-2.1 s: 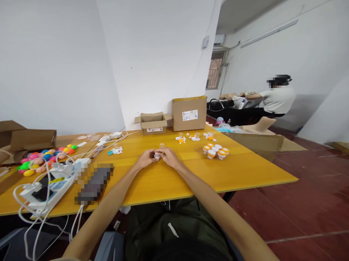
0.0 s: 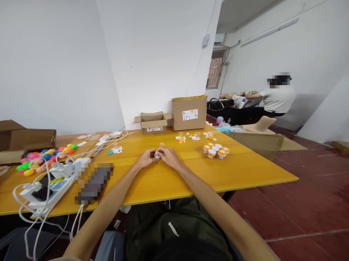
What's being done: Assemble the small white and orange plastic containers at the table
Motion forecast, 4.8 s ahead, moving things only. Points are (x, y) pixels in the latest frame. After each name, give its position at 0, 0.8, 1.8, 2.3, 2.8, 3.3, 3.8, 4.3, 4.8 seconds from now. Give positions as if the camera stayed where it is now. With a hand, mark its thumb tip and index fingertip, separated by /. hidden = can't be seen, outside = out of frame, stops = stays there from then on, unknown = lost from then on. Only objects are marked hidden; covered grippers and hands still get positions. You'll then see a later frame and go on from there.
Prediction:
left hand: (160, 160)/(158, 157) (161, 160)/(159, 156) (160, 160)/(159, 157) (158, 152)/(157, 149) (159, 152)/(157, 148) (160, 154)/(156, 150) stops

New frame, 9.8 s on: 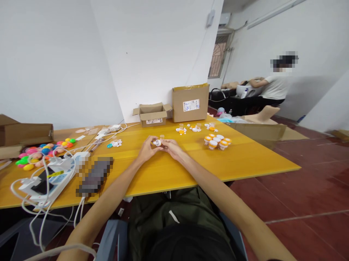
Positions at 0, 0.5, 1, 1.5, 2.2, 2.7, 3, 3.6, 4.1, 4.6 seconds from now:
left hand: (161, 147)/(159, 141) (157, 141)/(156, 143) (159, 145)/(158, 142) (160, 146)/(159, 142) (160, 144)/(157, 142) (160, 146)/(160, 142) (160, 145)/(160, 141) (157, 147)/(156, 143) (158, 150)/(155, 144) (158, 150)/(156, 144)
right hand: (156, 140)/(159, 143) (157, 139)/(160, 141) (156, 141)/(160, 144) (156, 142)/(159, 143) (156, 140)/(159, 143) (157, 141)/(159, 143) (156, 140)/(158, 143) (163, 141)/(158, 134) (163, 140)/(160, 137) (157, 144)/(157, 140)

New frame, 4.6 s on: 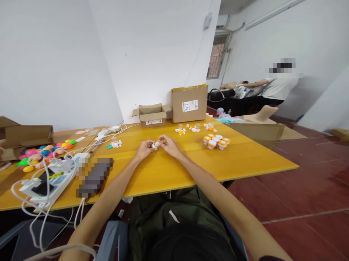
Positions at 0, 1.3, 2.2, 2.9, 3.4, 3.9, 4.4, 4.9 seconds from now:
left hand: (158, 150)/(156, 145) (159, 146)/(158, 143) (157, 142)/(158, 145) stops

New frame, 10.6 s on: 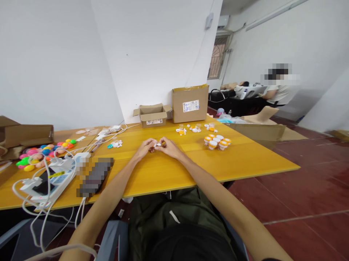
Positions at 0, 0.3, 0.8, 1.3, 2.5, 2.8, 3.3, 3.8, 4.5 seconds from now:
left hand: (158, 141)/(157, 145) (158, 141)/(156, 145) (158, 141)/(157, 145) (158, 141)/(156, 146) (160, 144)/(157, 145) (161, 146)/(157, 145) (160, 144)/(157, 144) (176, 157)/(179, 148) (174, 159)/(181, 153)
right hand: (154, 148)/(157, 146) (154, 144)/(157, 147) (154, 148)/(157, 145) (155, 143)/(158, 148) (153, 150)/(159, 152) (153, 153)/(156, 148) (157, 148)/(159, 146) (156, 148)/(155, 145) (154, 147)/(152, 138)

